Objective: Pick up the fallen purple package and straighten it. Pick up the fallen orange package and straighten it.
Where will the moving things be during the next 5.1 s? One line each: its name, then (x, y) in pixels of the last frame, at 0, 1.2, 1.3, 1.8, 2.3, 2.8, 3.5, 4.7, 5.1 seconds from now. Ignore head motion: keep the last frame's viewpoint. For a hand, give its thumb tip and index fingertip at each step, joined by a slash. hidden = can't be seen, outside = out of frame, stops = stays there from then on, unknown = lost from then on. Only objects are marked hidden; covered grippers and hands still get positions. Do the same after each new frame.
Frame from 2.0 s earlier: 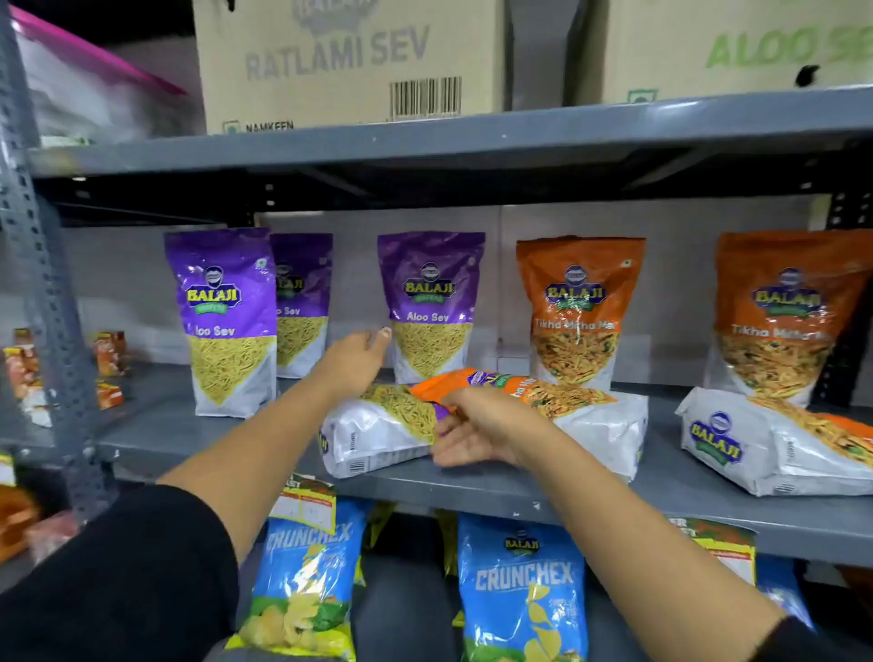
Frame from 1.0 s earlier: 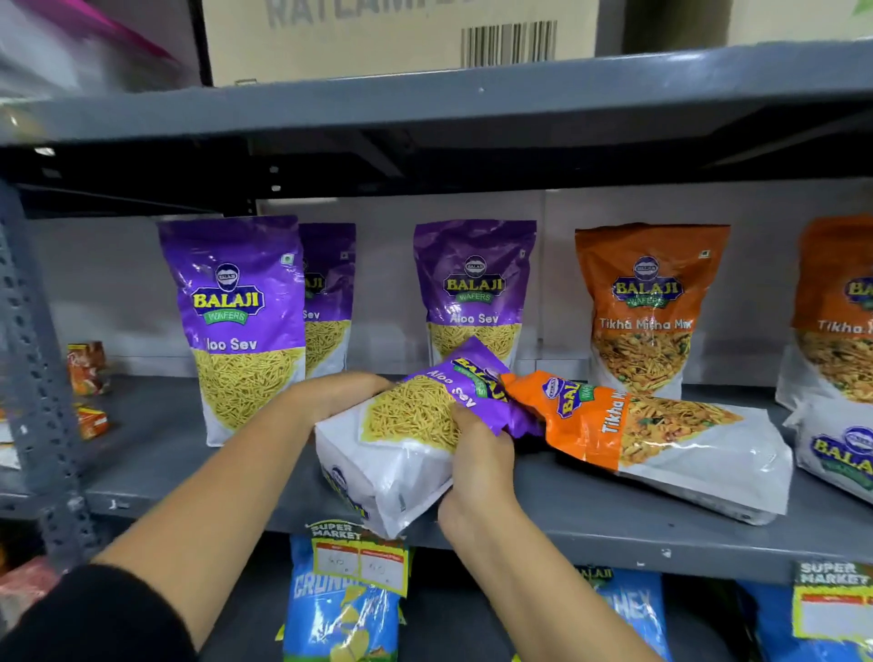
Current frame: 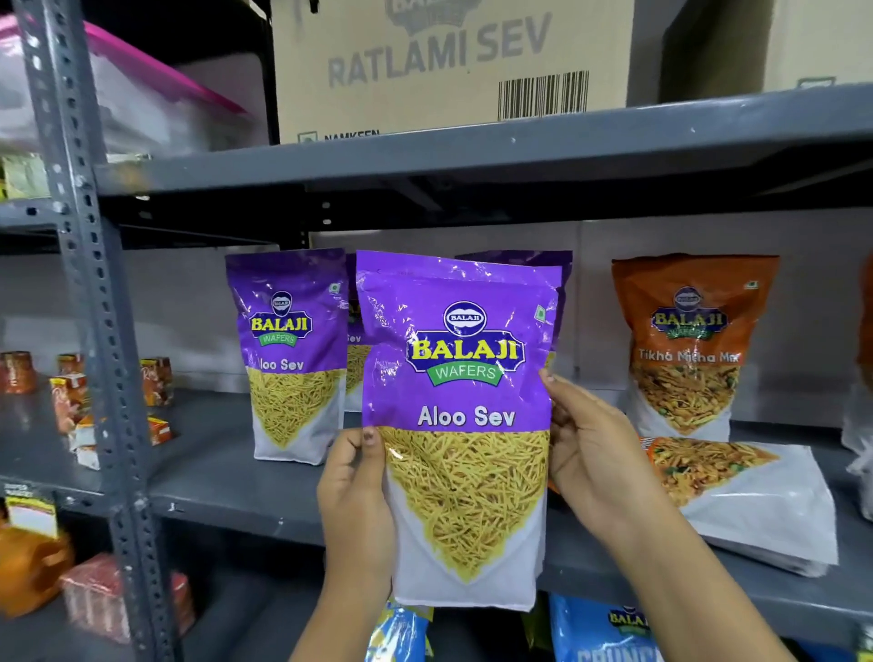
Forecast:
purple Aloo Sev pouch: (461, 430) (447, 369) (446, 369) (431, 365) stops
orange Tikha Mitha Mix pouch: (703, 485) (703, 485) (703, 485) (672, 481) (698, 450) (691, 393) (647, 375) (635, 381) (635, 381)
left hand: (370, 432)/(389, 446) (383, 377)/(396, 384) (381, 382)/(389, 380) (545, 454)/(515, 450) (588, 408)/(605, 404) (583, 285)/(599, 297) (566, 289)/(574, 294) outside unknown
right hand: (532, 379)/(512, 376) (517, 333)/(508, 337) (514, 336)/(509, 342) (648, 435)/(671, 455) (691, 410)/(694, 414) (757, 416)/(727, 404) (714, 378)/(702, 377) outside unknown

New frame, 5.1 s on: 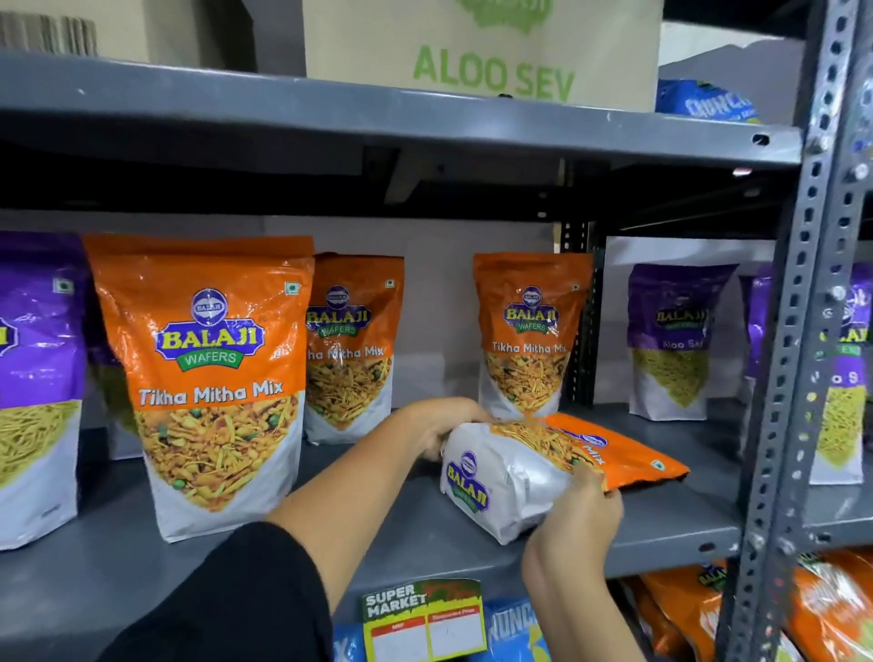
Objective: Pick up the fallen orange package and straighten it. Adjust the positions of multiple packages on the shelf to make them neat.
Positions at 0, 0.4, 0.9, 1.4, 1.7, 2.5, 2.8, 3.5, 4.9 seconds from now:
orange Tikha Mitha Mix pouch: (537, 455) (526, 458) (444, 425) (438, 409) (437, 402) (477, 360) (482, 372) (547, 370) (559, 374)

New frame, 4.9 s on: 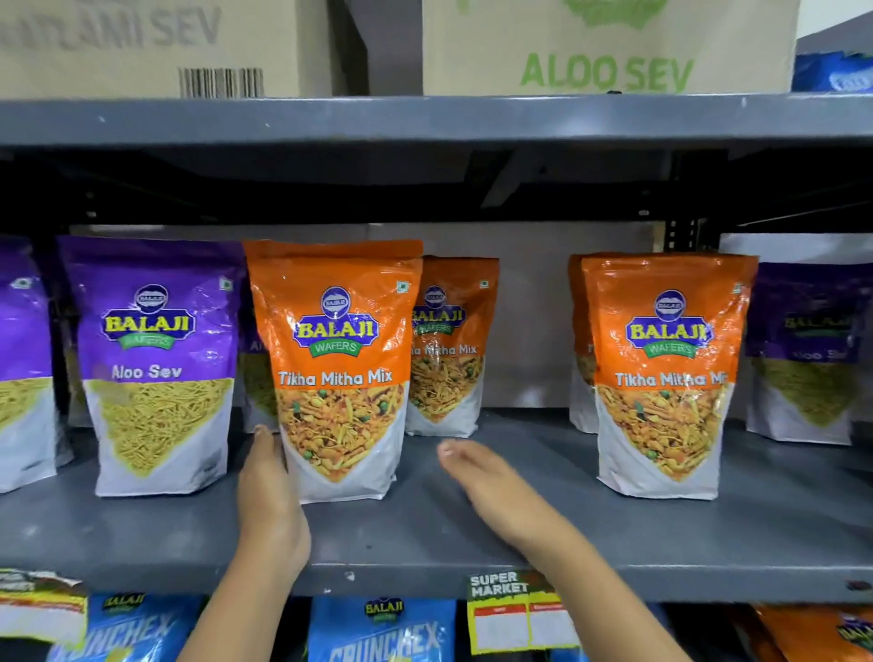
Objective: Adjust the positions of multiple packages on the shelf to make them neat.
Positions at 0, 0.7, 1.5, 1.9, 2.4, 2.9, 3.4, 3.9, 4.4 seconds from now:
purple Aloo Sev pouch: (155, 369) (155, 369) (155, 369) (155, 369) (225, 369) (242, 369) (221, 367) stops
orange Tikha Mitha Mix pouch: (336, 371) (407, 370) (436, 371) stops
left hand: (275, 425)/(304, 415) (313, 420)/(349, 425) (293, 426)/(303, 400) (55, 404)/(93, 387) (135, 401)/(195, 415) (159, 413)/(194, 418) (266, 405)/(279, 406) (373, 363)/(378, 365) (361, 357)/(364, 363)
right hand: (440, 447)/(432, 444) (466, 409)/(451, 418) (518, 421)/(510, 413) (252, 435)/(244, 441) (233, 414)/(237, 422) (259, 411)/(257, 430) (450, 366)/(436, 359) (489, 391)/(487, 388) (491, 386)/(487, 388)

